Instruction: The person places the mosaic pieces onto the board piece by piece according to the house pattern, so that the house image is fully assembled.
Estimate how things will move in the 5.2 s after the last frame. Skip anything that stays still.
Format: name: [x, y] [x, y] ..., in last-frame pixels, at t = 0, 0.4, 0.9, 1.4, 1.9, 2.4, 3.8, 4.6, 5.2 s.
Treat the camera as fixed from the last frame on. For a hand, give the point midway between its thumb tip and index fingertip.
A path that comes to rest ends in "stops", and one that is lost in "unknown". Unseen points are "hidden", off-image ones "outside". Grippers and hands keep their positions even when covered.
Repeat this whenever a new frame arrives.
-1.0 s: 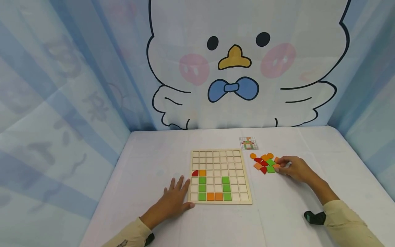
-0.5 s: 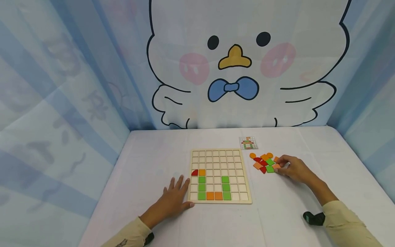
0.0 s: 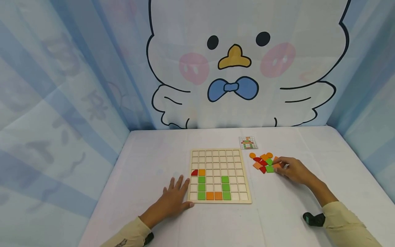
orange square tile: [276, 167] [276, 166] [268, 166] [260, 167] [252, 169] [244, 172] [219, 171] [211, 172] [210, 172]
right hand: [273, 167] [272, 165] [266, 165] [259, 167] [253, 170] [244, 173] [220, 170] [212, 172] [211, 172]

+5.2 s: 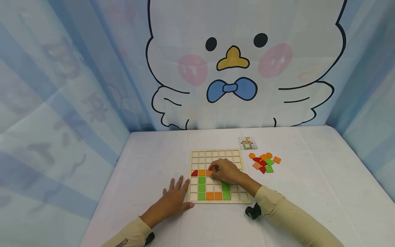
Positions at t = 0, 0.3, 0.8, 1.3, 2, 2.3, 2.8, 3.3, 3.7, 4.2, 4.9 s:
right hand: [211, 173] [210, 173] [213, 169] [236, 161] [269, 157] [274, 158] [277, 158] [276, 159] [276, 159] [275, 159] [273, 161]

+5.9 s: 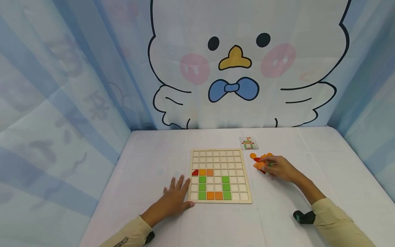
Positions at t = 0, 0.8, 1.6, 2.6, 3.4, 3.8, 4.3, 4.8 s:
orange square tile: [261, 165] [242, 169] [225, 171] [217, 172] stops
right hand: [261, 164] [243, 169] [225, 171] [218, 172] [220, 172] [225, 171] [249, 165] [257, 165]

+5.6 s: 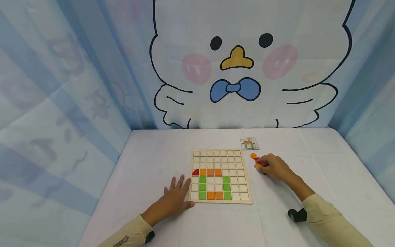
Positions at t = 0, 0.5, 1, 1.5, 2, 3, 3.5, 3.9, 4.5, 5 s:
orange square tile: [258, 166] [258, 166] [258, 166] [257, 164] [251, 167] [235, 171] [230, 172] [228, 172] stops
right hand: [257, 165] [257, 165] [257, 165] [255, 163] [249, 168] [235, 172] [230, 171] [228, 172] stops

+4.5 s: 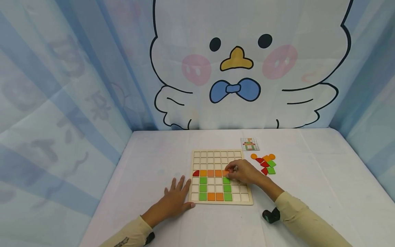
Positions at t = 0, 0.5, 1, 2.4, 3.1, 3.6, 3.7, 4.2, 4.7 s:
right hand: [226, 173] [226, 173] [226, 173] [258, 159] [258, 160] [258, 161] stops

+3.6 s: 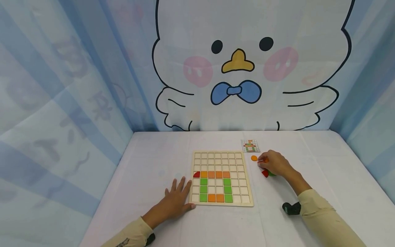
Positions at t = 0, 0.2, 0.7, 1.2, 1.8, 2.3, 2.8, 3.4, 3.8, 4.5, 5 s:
red quarter-circle tile: [260, 161] [261, 163] [262, 164] [263, 164] [257, 163] [250, 167] [244, 170] [237, 173] [234, 173] stops
right hand: [259, 163] [260, 164] [260, 165] [260, 166] [255, 164] [248, 167] [242, 171] [235, 173] stops

